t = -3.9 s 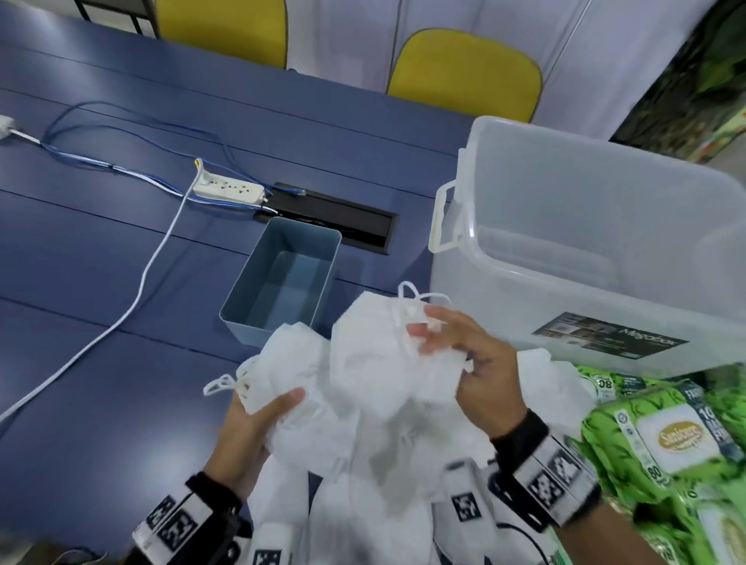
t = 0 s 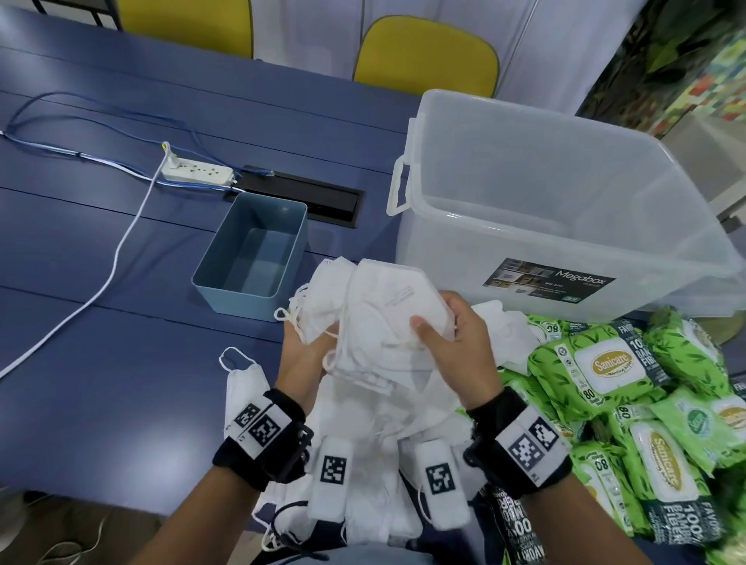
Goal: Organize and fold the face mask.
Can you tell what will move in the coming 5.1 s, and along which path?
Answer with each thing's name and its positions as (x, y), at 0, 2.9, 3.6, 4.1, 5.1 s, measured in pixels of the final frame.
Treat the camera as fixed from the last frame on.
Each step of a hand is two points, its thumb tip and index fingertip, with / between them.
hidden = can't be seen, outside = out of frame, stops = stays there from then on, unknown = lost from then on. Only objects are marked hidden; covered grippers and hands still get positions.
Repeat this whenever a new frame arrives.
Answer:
stack of white cone-fold masks: (356, 320) (217, 372) (222, 372) (311, 351) (372, 344)
white cone-fold mask: hidden (355, 279) (342, 343) (349, 285) (406, 329)
left hand: (349, 324)/(322, 301) (204, 384)/(207, 382) (210, 383)/(214, 378) (308, 345)/(299, 333) (341, 341)/(347, 342)
right hand: (413, 315)/(418, 301) (372, 251)/(366, 255) (352, 348)/(340, 330) (373, 291)/(368, 279) (429, 310)/(433, 315)

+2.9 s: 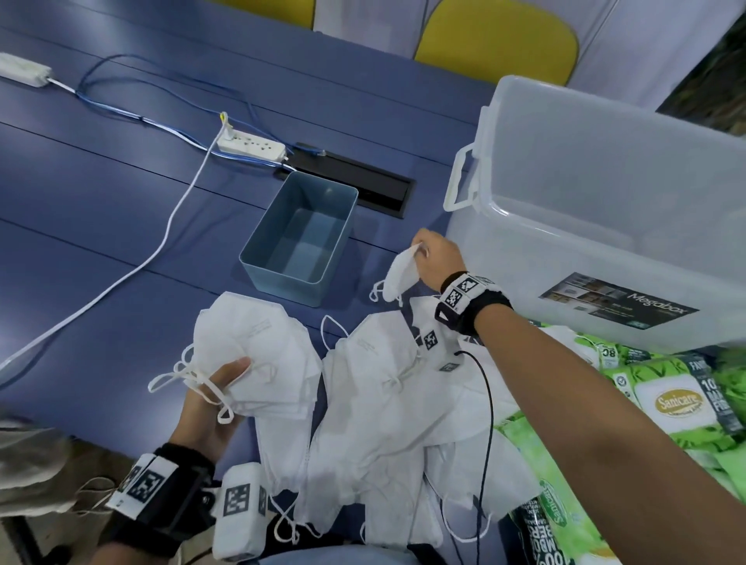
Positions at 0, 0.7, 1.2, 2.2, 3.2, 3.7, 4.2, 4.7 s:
stack of white cone-fold masks: (256, 353) (261, 352) (353, 345) (418, 347) (409, 349) (404, 357) (404, 347) (413, 316)
white cone-fold mask: (400, 274) (378, 337) (403, 284) (456, 336) hidden hidden hidden hidden
left hand: (243, 362)/(247, 363) (249, 362)/(253, 358) (352, 341)/(340, 324) (385, 339)/(391, 342) (341, 344)/(367, 337) (400, 406)/(411, 304) (396, 382)/(400, 323) (430, 329)/(389, 242)
right hand: (421, 246)/(415, 250) (389, 344)/(377, 324) (428, 294)/(423, 280) (483, 320)/(488, 326) (426, 338)/(449, 325) (391, 382)/(405, 315) (413, 380)/(418, 326) (436, 358)/(441, 304)

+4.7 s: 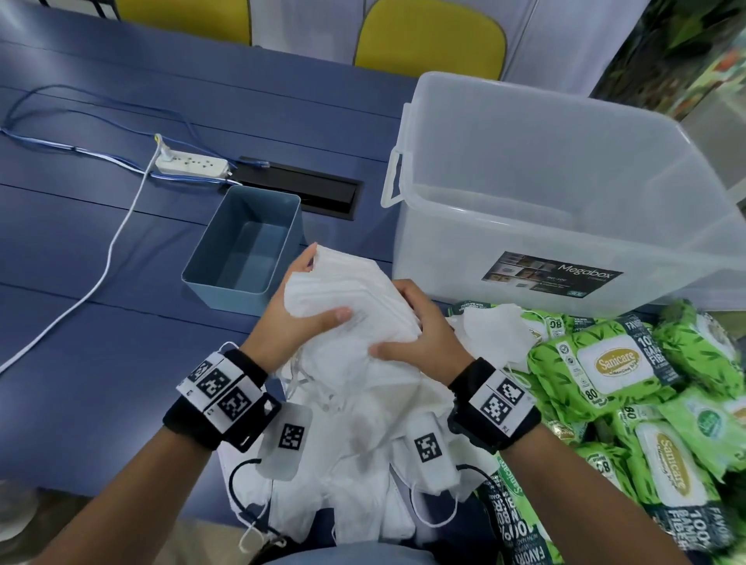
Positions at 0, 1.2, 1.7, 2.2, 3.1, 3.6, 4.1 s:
stack of white cone-fold masks: (347, 312) (221, 348) (215, 334) (234, 341) (305, 327) (332, 332) (335, 330)
white cone-fold mask: (404, 312) (404, 312) (404, 312) (387, 334) (439, 290) (343, 318) hidden
left hand: (357, 322)/(320, 243) (204, 348)/(210, 326) (198, 332)/(209, 314) (223, 343)/(235, 316) (299, 325)/(272, 301) (325, 315)/(317, 317) (313, 310)/(309, 288)
right hand: (371, 350)/(378, 297) (380, 408)/(367, 368) (439, 371)/(436, 322) (380, 367)/(385, 345) (472, 264)/(470, 264) (360, 293)/(355, 282) (343, 326)/(355, 272)

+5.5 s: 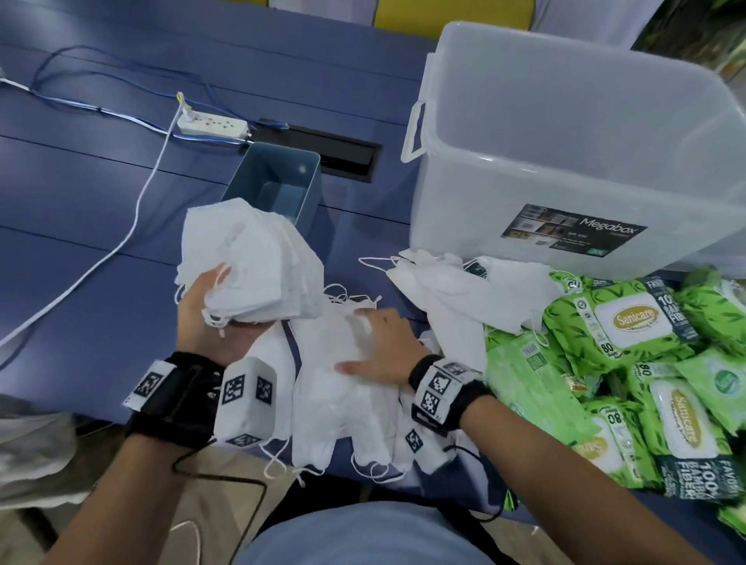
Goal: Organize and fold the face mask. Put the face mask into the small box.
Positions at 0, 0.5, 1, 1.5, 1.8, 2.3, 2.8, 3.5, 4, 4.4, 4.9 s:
stack of white cone-fold masks: hidden hidden (230, 237) (230, 194) (287, 152) (271, 138) (284, 181) (265, 198) (265, 198) (268, 197) (274, 187)
pile of long white masks: (344, 384) (386, 349) (386, 356) stops
right hand: (335, 366)/(353, 315) (416, 311)/(409, 292) (489, 303)/(486, 268) (449, 263)/(452, 237) (321, 169)/(334, 137) (288, 250)/(284, 226) (285, 250)/(287, 239) (310, 252)/(299, 227) (296, 242)/(292, 229) (284, 255)/(286, 254) (284, 255)/(287, 252)

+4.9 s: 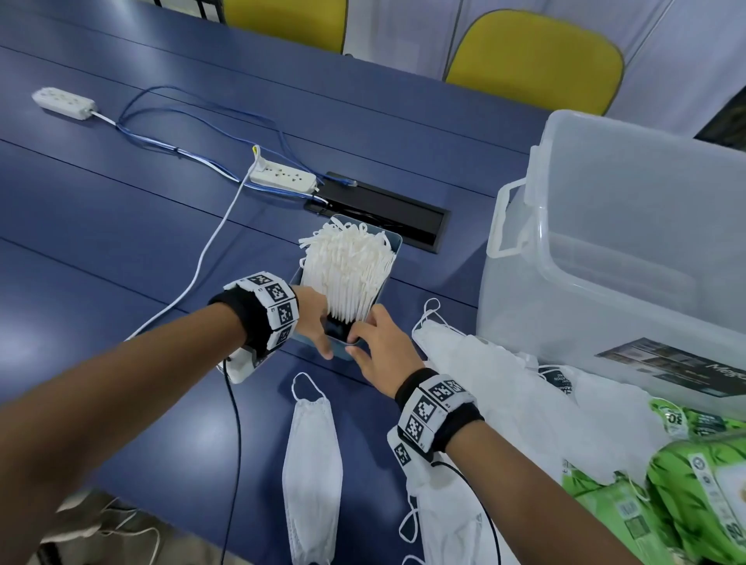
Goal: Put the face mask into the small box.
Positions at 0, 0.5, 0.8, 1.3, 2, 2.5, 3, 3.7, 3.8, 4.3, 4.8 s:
long white fish-shaped mask: (312, 478) (312, 478) (312, 478) (313, 477) (369, 423) (467, 387) (481, 395) (450, 360) (461, 363) (472, 385) (479, 357)
long white fish-shaped mask: hidden hidden hidden (475, 367) (537, 390) (514, 394) (508, 390) hidden hidden hidden hidden
long white fish-shaped mask: hidden hidden hidden hidden hidden hidden hidden hidden (567, 464) (604, 386) (551, 374)
left hand: (337, 356)/(316, 335) (369, 367)/(356, 340) (374, 351)/(373, 316) (321, 448)/(311, 429) (365, 426)/(362, 400) (500, 424)/(488, 370) (485, 366)/(495, 359) (450, 353)/(446, 349) (470, 362)/(465, 361) (475, 382)/(483, 342) (482, 371)/(465, 298)
right hand: (349, 346)/(351, 340) (370, 361)/(360, 342) (398, 373)/(391, 335) (484, 392)/(515, 362) (581, 431)/(597, 404) (547, 461)/(569, 436) (555, 418)/(566, 415) (588, 401)/(611, 401) (522, 422)/(551, 392) (593, 393)/(592, 384) (553, 371)/(561, 366)

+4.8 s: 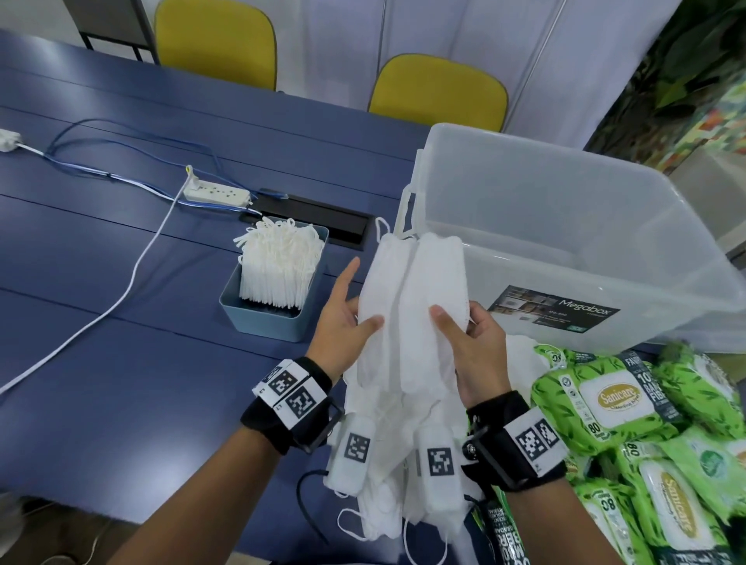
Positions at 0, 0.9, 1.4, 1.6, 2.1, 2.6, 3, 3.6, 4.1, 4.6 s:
long white fish-shaped mask: (382, 312) (367, 363) (289, 397) (281, 417) (260, 432) (306, 378) (361, 338) (351, 332) (371, 337) (369, 348)
long white fish-shaped mask: hidden hidden hidden hidden (369, 352) (398, 331) (404, 321) hidden hidden hidden
long white fish-shaped mask: hidden hidden hidden hidden hidden hidden (424, 409) (432, 400) (390, 443) hidden
left hand: (382, 320)/(362, 262) (357, 376)/(350, 321) (275, 414)/(276, 385) (284, 423)/(261, 386) (262, 440)/(231, 388) (293, 383)/(308, 350) (371, 303)/(381, 314) (345, 318)/(323, 282) (345, 301)/(371, 321) (372, 354)/(331, 292)
right hand: (432, 309)/(438, 305) (376, 362)/(375, 369) (410, 372)/(405, 357) (361, 392)/(355, 379) (362, 377)/(379, 333) (410, 310)/(420, 312) (413, 304)/(421, 299) (435, 353)/(437, 328) (364, 414)/(369, 417) (383, 354)/(387, 323)

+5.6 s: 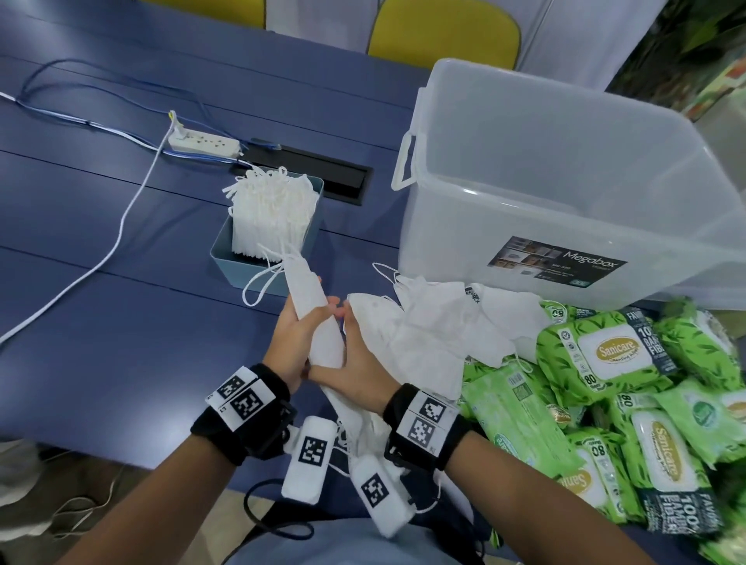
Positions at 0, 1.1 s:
long white fish-shaped mask: (317, 320) (278, 368)
left hand: (346, 309)/(331, 287) (279, 354)/(252, 326)
right hand: (295, 373)/(340, 301) (373, 348)/(375, 341)

